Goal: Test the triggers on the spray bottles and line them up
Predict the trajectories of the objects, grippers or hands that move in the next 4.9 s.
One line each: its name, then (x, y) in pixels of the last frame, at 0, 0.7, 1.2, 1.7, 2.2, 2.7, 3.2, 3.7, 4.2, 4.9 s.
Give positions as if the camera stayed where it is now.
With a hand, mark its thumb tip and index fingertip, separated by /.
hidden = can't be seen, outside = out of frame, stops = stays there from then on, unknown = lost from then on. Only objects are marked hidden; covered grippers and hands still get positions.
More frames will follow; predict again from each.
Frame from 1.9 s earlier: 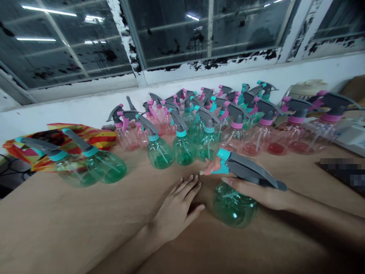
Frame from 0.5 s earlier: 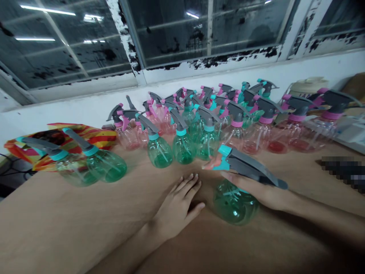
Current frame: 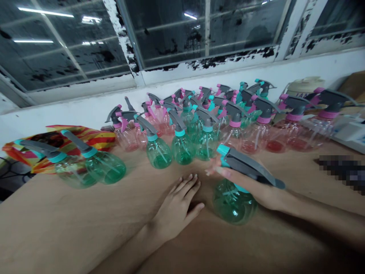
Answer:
green spray bottle with grey and teal head: (236, 193) (235, 193) (237, 195) (235, 193) (235, 194) (237, 196) (234, 195) (225, 197) (133, 181) (133, 163)
left hand: (203, 205)/(202, 183) (203, 205)/(201, 183) (202, 206)/(201, 184) (202, 205)/(202, 183) (202, 205)/(201, 183) (202, 205)/(201, 184) (202, 205)/(201, 183) (178, 220)/(180, 200) (110, 239)/(116, 217) (108, 241)/(114, 218)
right hand: (220, 173)/(213, 173) (217, 180)/(205, 160) (222, 173)/(220, 177) (218, 176)/(207, 151) (217, 179)/(204, 159) (221, 173)/(220, 177) (220, 189)/(217, 161) (225, 200)/(222, 179) (111, 181)/(121, 166) (115, 161)/(125, 147)

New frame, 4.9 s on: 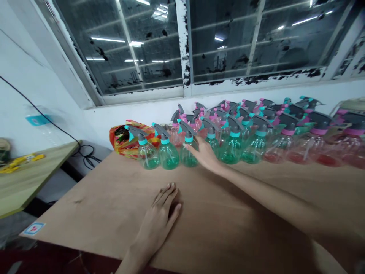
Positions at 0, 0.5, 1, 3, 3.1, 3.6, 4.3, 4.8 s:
green spray bottle with grey and teal head: (212, 142) (212, 142) (211, 152) hidden (306, 175) (305, 177) (303, 176) (305, 179)
right hand: (186, 145)/(189, 137) (215, 144)/(218, 140) (205, 148)/(215, 141) unknown

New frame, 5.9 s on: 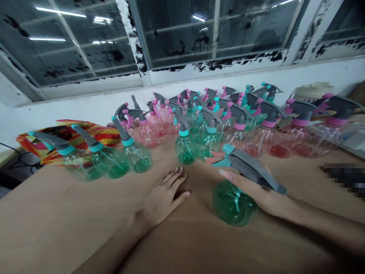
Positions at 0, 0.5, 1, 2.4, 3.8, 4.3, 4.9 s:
green spray bottle with grey and teal head: (236, 196) (239, 200) (235, 196) hidden hidden (240, 193) (191, 153)
right hand: (222, 173)/(212, 165) (225, 173)/(227, 180) (221, 174)/(211, 166) unknown

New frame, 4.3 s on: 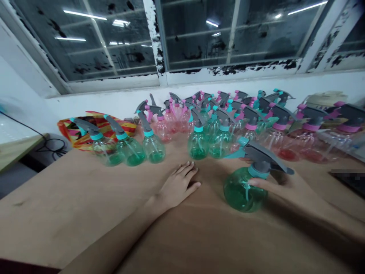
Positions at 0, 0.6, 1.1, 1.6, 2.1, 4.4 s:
green spray bottle with grey and teal head: (248, 184) (206, 144) (176, 145) (176, 146) (175, 142) (175, 142)
green spray bottle with grey and teal head: (198, 141) (198, 141) (198, 141) (198, 141) (198, 142) (233, 186)
right hand: (248, 179)/(245, 154) (204, 139)/(222, 143) (165, 136)/(180, 143) (167, 140)/(176, 137) (199, 137)/(207, 131) (220, 166)/(215, 156)

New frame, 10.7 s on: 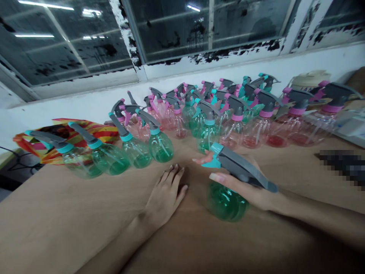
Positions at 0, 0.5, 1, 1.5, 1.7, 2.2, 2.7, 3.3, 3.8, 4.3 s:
green spray bottle with grey and teal head: (228, 192) (228, 195) (195, 163) (182, 142) stops
green spray bottle with grey and teal head: (209, 133) (209, 133) (209, 133) (209, 133) (209, 133) (207, 135) (212, 144) (223, 169) (221, 174) (223, 173)
right hand: (209, 176)/(203, 168) (219, 202)/(220, 163) (193, 165)/(202, 152) (176, 141)/(185, 130) (177, 140)/(186, 124) (210, 132)/(219, 124) (206, 144)/(220, 134) (218, 157)/(206, 131) (203, 160)/(194, 146) (211, 152)/(201, 142)

